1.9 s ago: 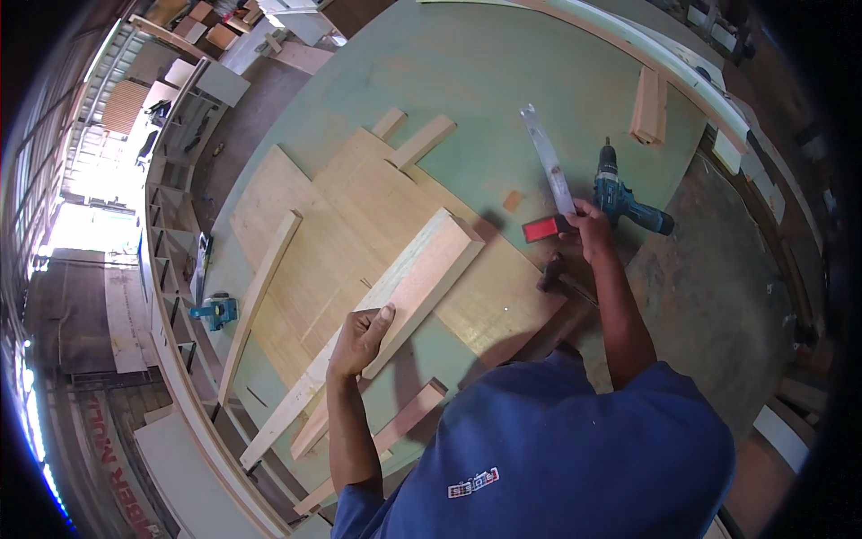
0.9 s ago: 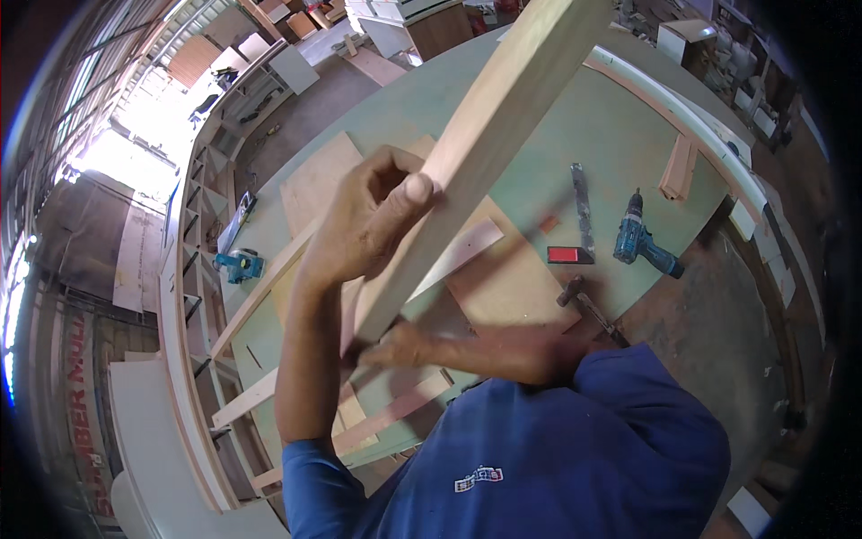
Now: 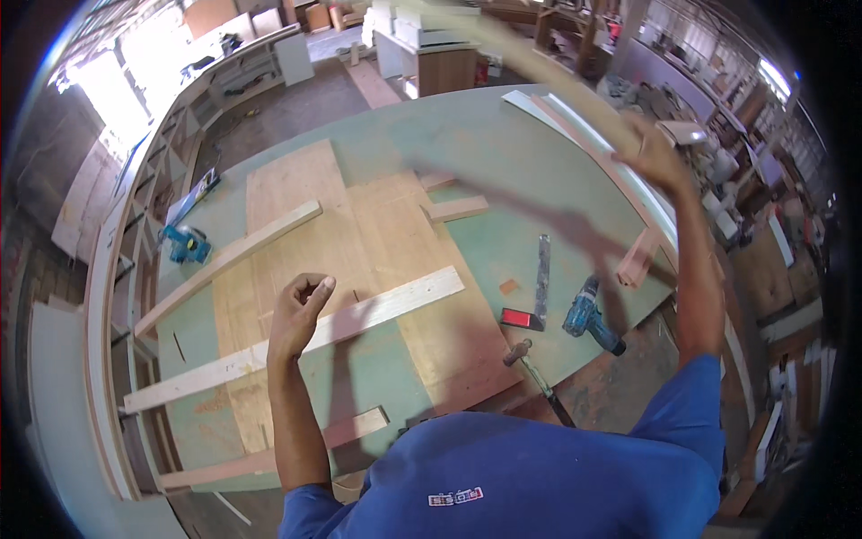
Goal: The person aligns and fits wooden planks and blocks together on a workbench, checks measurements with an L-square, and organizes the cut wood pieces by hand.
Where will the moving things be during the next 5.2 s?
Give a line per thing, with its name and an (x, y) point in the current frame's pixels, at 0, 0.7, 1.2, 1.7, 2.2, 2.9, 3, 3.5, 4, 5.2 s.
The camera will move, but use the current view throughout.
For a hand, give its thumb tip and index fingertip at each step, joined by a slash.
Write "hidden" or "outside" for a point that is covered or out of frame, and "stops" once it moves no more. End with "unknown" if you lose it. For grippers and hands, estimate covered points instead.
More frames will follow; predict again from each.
long tan wooden plank: (572, 92) (516, 251) (504, 244) (491, 242) (488, 240) (488, 244) (487, 244) (483, 246) (474, 243) (460, 245)
left hand: (328, 279)/(329, 286) (401, 279)/(380, 268) (436, 272)/(412, 254) (433, 273)/(413, 259) (432, 278)/(407, 264) (426, 280)/(404, 267) (425, 280)/(403, 267) (423, 280)/(401, 268) (419, 287)/(393, 267) (310, 357)/(283, 336)
right hand: (616, 155)/(619, 123) (560, 258)/(551, 251) (526, 255)/(523, 241) (523, 242)/(517, 226) (516, 237)/(505, 219) (521, 243)/(509, 226) (520, 244)/(508, 226) (519, 244)/(505, 226) (444, 268)/(438, 255) (393, 287)/(398, 264)

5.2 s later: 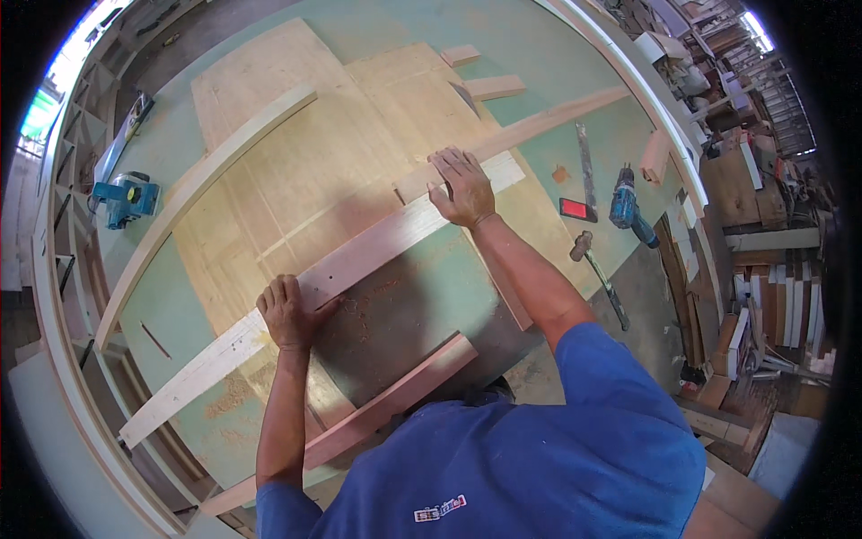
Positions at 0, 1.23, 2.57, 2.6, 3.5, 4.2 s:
long tan wooden plank: (519, 132) (507, 120) (499, 110) (499, 110) hidden (488, 98)
white plank fence with plywood sled: (337, 269) (327, 253) (320, 240) (320, 239) (317, 234) (310, 224)
left hand: (338, 298)/(294, 281) (326, 277)/(279, 258) (317, 265)/(271, 244) (317, 265)/(271, 244) (311, 254)/(266, 236) (305, 246)/(262, 228)
right hand: (434, 185)/(435, 157) (421, 167)/(421, 139) (413, 154)/(412, 127) (413, 154)/(412, 127) unknown

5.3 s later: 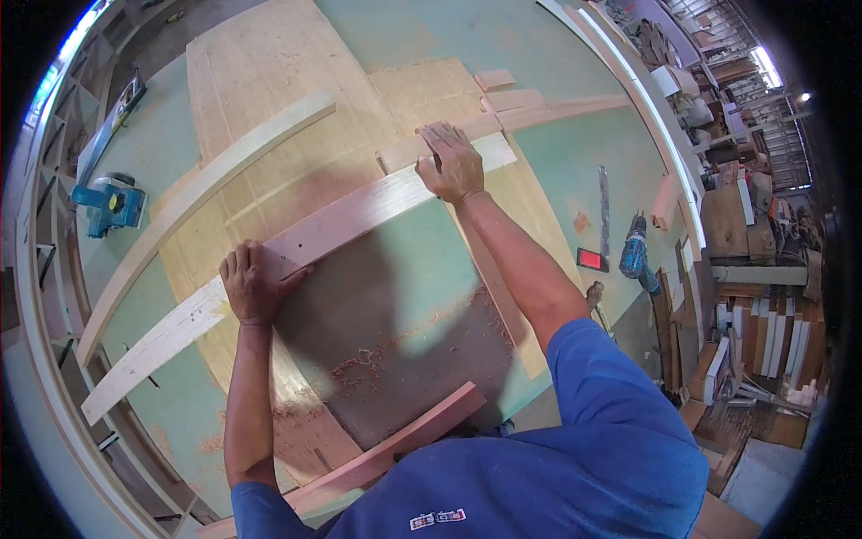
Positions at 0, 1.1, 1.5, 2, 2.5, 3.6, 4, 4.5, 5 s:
long tan wooden plank: (512, 120) (578, 108) (578, 108) (578, 108) (572, 107) (596, 183) (571, 197) (547, 198) (541, 203)
white plank fence with plywood sled: (307, 240) (328, 281) (343, 273) (354, 294) (350, 325) (328, 339) stops
short cut wood block: hidden (496, 193) (675, 208) (662, 239) (674, 224) stops
left hand: (305, 268)/(258, 247) (335, 333)/(286, 310) (376, 310)/(332, 282) (405, 314)/(370, 298) (414, 325)/(365, 301) (520, 225)/(506, 242) (530, 255)/(518, 243) (506, 225)/(480, 205) (499, 231)/(477, 213)
right hand: (422, 158)/(423, 129) (451, 222)/(444, 204) (657, 202)/(639, 190) (664, 228)/(660, 233) (591, 125)/(587, 105) (584, 187)/(581, 161) (560, 205)/(553, 181) (549, 207)/(536, 183) (549, 208)/(540, 183)

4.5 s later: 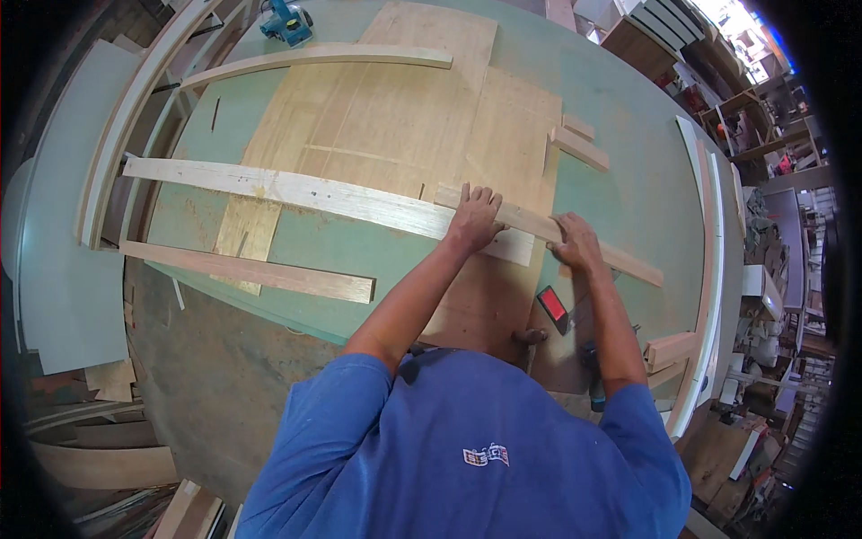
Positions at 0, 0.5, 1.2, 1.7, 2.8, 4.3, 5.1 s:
long tan wooden plank: (552, 230) (544, 229) (551, 230) (542, 228) (544, 207) (550, 179) (553, 177)
white plank fence with plywood sled: (327, 195) (327, 195) (327, 195) (329, 197) (344, 183) (367, 157) (366, 153)
left hand: (506, 227)/(497, 198) (496, 225)/(489, 197) (474, 225)/(472, 186) (335, 223)/(327, 172) (334, 199)/(327, 164) (344, 166)/(338, 131) (345, 162)/(339, 128)
right hand: (552, 245)/(554, 219) (552, 247)/(558, 222) (488, 211)/(499, 192) (448, 202)/(482, 190) (464, 186)/(487, 174) (473, 157)/(491, 143) (474, 152)/(494, 140)

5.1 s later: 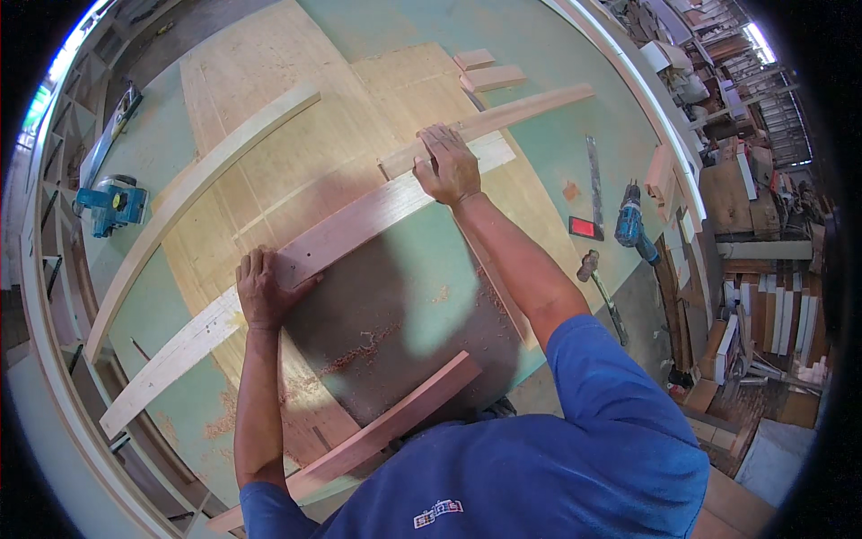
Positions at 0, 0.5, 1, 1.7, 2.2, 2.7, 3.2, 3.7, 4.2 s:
long tan wooden plank: (489, 121) (487, 117) (485, 113) (481, 110) (532, 91) stops
white plank fence with plywood sled: (317, 248) (313, 246) (309, 239) (304, 234) (302, 223) (293, 240) (331, 302) (329, 293) (338, 292)
short cut wood block: hidden hidden hidden hidden (420, 122) (435, 133) (485, 204) (618, 168) (671, 204)
left hand: (313, 278)/(273, 254) (312, 273)/(272, 250) (309, 267)/(268, 245) (304, 261)/(264, 240) (300, 252)/(263, 230) (306, 263)/(266, 244) (346, 334)/(303, 316) (361, 322)/(314, 304) (367, 316)/(326, 307)

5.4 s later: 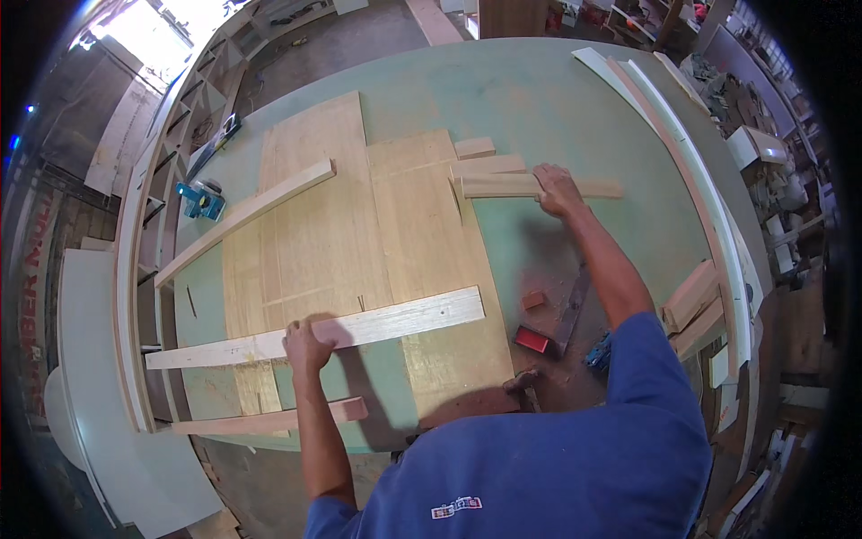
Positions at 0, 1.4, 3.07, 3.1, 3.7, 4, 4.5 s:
long tan wooden plank: (541, 186) (465, 270) (447, 277) (442, 280) (437, 264) (434, 244) (430, 234)
white plank fence with plywood sled: (321, 334) (294, 333) (293, 335) (289, 335) (297, 318) (300, 302) (303, 294)
left hand: (334, 339)/(313, 320) (445, 286)/(422, 258) (308, 354)/(281, 321) (305, 353)/(279, 322) (304, 334)/(280, 313) (301, 318)/(279, 295) (299, 311)/(277, 286)
right hand: (543, 193)/(537, 177) (466, 280)/(451, 256) (388, 295)/(411, 266) (386, 293)/(410, 265) (391, 275)/(409, 252) (389, 258)/(406, 235) (390, 250)/(402, 227)

